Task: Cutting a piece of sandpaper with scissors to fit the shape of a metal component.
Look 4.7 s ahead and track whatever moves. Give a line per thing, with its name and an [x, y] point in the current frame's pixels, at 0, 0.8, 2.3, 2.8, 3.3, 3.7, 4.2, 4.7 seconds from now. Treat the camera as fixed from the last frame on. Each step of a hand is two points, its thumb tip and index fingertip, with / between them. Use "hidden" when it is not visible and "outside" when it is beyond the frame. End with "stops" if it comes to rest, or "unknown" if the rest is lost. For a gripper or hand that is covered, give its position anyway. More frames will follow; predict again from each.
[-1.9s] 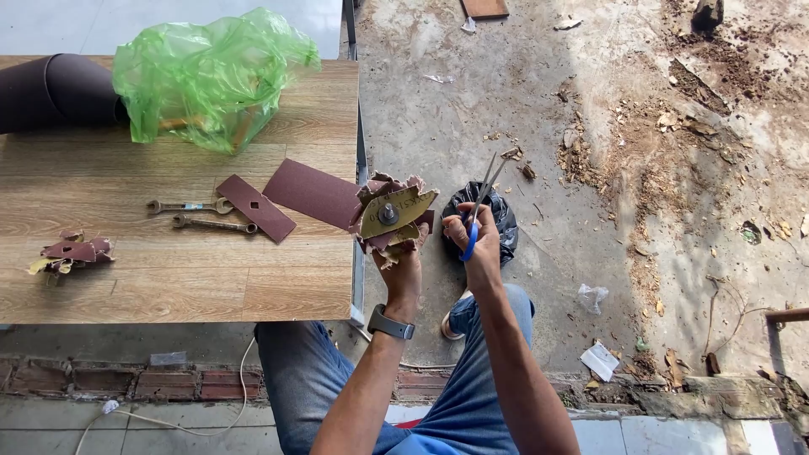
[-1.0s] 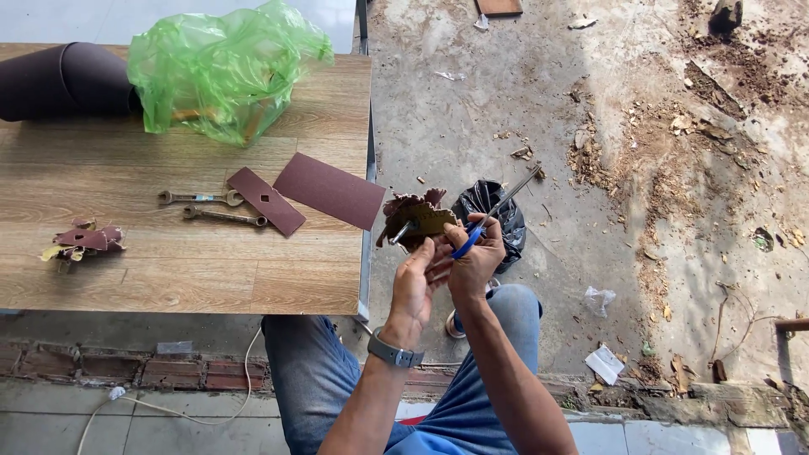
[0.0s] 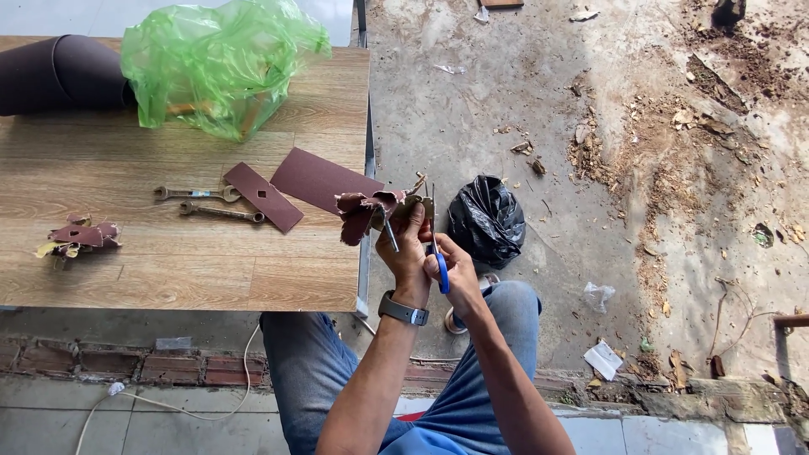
blue-handled scissors: [436, 246] [436, 239] [442, 233] [478, 214] [492, 198] [472, 216] [465, 217] [462, 218]
sandpaper flap wheel on metal spindle: [382, 214] [382, 215] [389, 209] [399, 208] [445, 213] [413, 215] [410, 222] [395, 217]
left hand: [422, 204]/[414, 206] [421, 201]/[410, 198] [429, 206]/[417, 204] [432, 217]/[426, 225] [407, 229]/[423, 257] [411, 221]/[427, 230] [412, 222]/[404, 212] [391, 222]/[380, 211]
right hand: [421, 254]/[416, 233] [422, 244]/[414, 233] [427, 237]/[426, 240] [457, 218]/[459, 212] [451, 213]/[472, 198] [431, 230]/[450, 219] [445, 220]/[443, 220] [461, 221]/[443, 219]

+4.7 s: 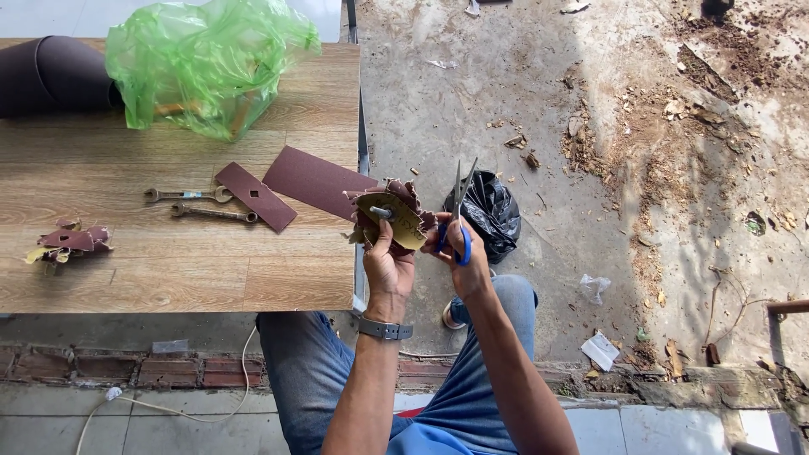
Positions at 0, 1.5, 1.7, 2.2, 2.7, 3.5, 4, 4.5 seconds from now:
blue-handled scissors: [458, 215] [432, 244] [432, 244] [432, 240] [430, 241] [461, 215] [484, 199] [479, 206]
sandpaper flap wheel on metal spindle: [391, 215] [379, 203] [382, 203] [382, 202] [380, 201] [394, 207] [411, 227] [425, 259]
left hand: [386, 220]/[375, 209] [398, 208]/[364, 198] [399, 206]/[363, 197] [405, 206]/[364, 197] [398, 206]/[356, 194] [411, 219]/[374, 200] [408, 235]/[390, 223] [419, 250]/[424, 230]
right hand: [456, 217]/[438, 216] [417, 257]/[416, 251] [416, 254]/[413, 250] [422, 249]/[414, 243] [415, 252]/[416, 256] [437, 224]/[442, 215] [450, 214]/[459, 199] [449, 228]/[456, 210]

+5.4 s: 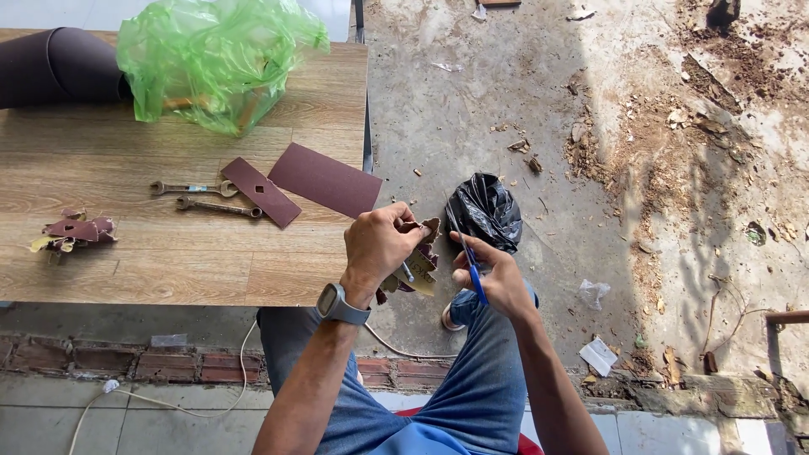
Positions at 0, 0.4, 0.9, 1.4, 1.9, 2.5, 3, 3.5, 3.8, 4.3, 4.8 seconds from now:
blue-handled scissors: [466, 253] [460, 259] [456, 257] [459, 265] [455, 258] [452, 262] [450, 277] [456, 285] [453, 288] [450, 288] [461, 275]
sandpaper flap wheel on metal spindle: [411, 262] [409, 264] [407, 264] [402, 264] [408, 267] [406, 276] [394, 285] [400, 292] [398, 296] stops
left hand: [418, 231]/[413, 230] [420, 238]/[412, 235] [416, 236]/[408, 233] [412, 236]/[411, 238] [417, 250]/[428, 234] [422, 258]/[427, 248] [411, 266]/[413, 234] [421, 273]/[427, 231] [419, 275]/[428, 232] [419, 275]/[431, 234] [408, 270]/[421, 239]
right hand: [450, 276]/[454, 232] [437, 281]/[440, 241] [439, 280]/[440, 247] [441, 309]/[448, 244] [436, 289]/[464, 236] [439, 295]/[454, 234] [448, 310]/[450, 263] [453, 324]/[454, 277] [449, 330]/[454, 292] [440, 324]/[454, 298] [446, 302]/[449, 287]

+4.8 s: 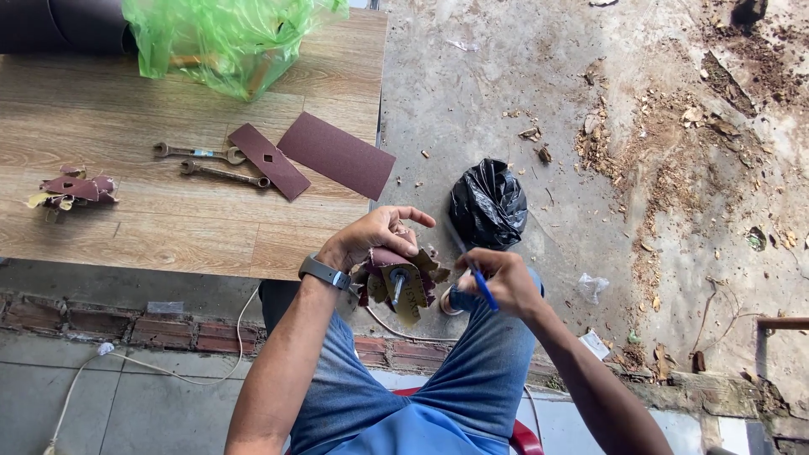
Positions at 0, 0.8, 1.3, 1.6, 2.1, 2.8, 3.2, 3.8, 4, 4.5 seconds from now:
blue-handled scissors: [470, 263] [480, 227] [463, 258] [460, 255] [461, 262] [454, 267] [452, 267] [456, 268] [469, 247] [462, 225]
sandpaper flap wheel on metal spindle: [399, 276] [429, 281] [415, 267] [418, 267] [410, 272] [401, 277] [402, 279] [399, 279] [401, 272] [430, 270]
left hand: [417, 255]/[431, 225] [447, 259]/[439, 260] [426, 241]/[419, 250] [424, 244]/[416, 247] [427, 248]/[417, 251] [421, 259]/[410, 257] [425, 263]/[410, 261] [422, 265]/[406, 262] [422, 259]/[415, 254] [422, 261]/[423, 247]
right hand: [454, 290]/[456, 275] [447, 245]/[458, 227] [450, 294]/[461, 246] [446, 288]/[460, 241] [452, 294]/[461, 270] [441, 296]/[454, 282] [434, 300]/[456, 288] [445, 286]/[450, 284] [452, 270]/[450, 244] [428, 249]/[442, 226]

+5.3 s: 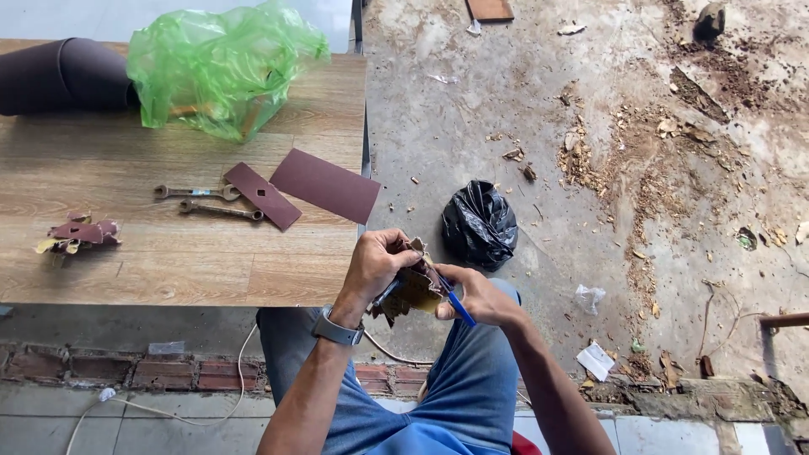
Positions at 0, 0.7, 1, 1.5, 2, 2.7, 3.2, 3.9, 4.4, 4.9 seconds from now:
blue-handled scissors: [446, 288] [444, 271] [433, 263] [415, 235] [403, 233] [399, 231] [397, 231] [411, 222] [438, 209] [462, 209]
sandpaper flap wheel on metal spindle: [411, 283] [414, 267] [405, 260] [394, 242] [384, 239] [376, 244] [378, 244] [375, 253] [394, 243] [402, 234]
left hand: [419, 257]/[416, 257] [429, 237]/[424, 239] [412, 228]/[409, 232] [401, 209]/[398, 210] [394, 211]/[390, 211] [383, 216]/[381, 215] [384, 219]/[382, 217] [387, 228]/[387, 225] [382, 196]/[392, 207] [393, 236]/[396, 238]
right hand: [426, 319]/[419, 282] [427, 303]/[419, 236] [416, 286]/[412, 249] [385, 268]/[394, 253] [382, 257]/[388, 243] [394, 255]/[391, 248] [387, 252]/[381, 242] [398, 238]/[399, 232] [408, 235]/[420, 209] [424, 222]/[442, 202]

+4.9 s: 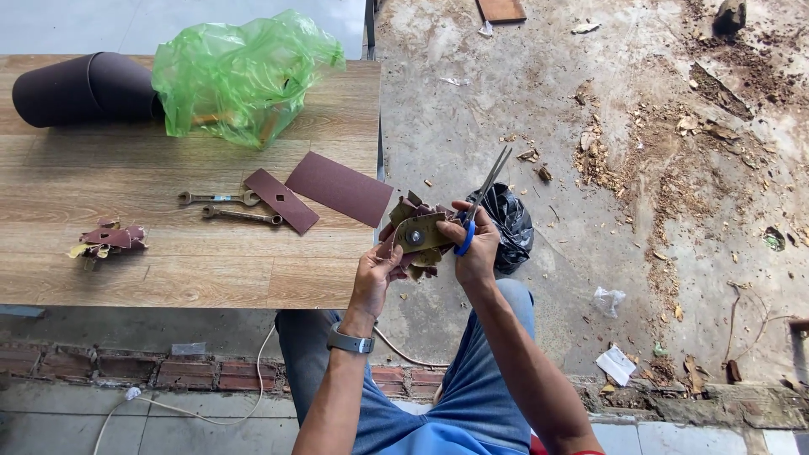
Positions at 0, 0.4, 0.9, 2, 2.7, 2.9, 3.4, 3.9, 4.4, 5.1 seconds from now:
blue-handled scissors: [475, 210] [460, 219] [464, 192] [411, 264] [410, 259] [409, 254] [410, 248] [412, 249] [412, 243] [411, 241]
sandpaper flap wheel on metal spindle: [416, 235] [411, 220] [416, 223] [343, 210] [350, 211] stops
left hand: [407, 237]/[409, 239] [387, 238]/[398, 226] [368, 232]/[389, 233] [368, 212]/[339, 204] [396, 217]/[361, 200] [399, 217]/[359, 203] [397, 205]/[374, 201] [393, 205]/[357, 203] [399, 217]/[379, 216] [391, 201]/[357, 197]
right hand: [437, 223]/[455, 203] [430, 240]/[442, 214] [446, 226]/[445, 196] [400, 281]/[389, 253] [397, 270]/[397, 256] [395, 265]/[403, 252] [391, 262]/[401, 254] [396, 262]/[398, 250] [396, 254]/[400, 246] [393, 247]/[394, 246]

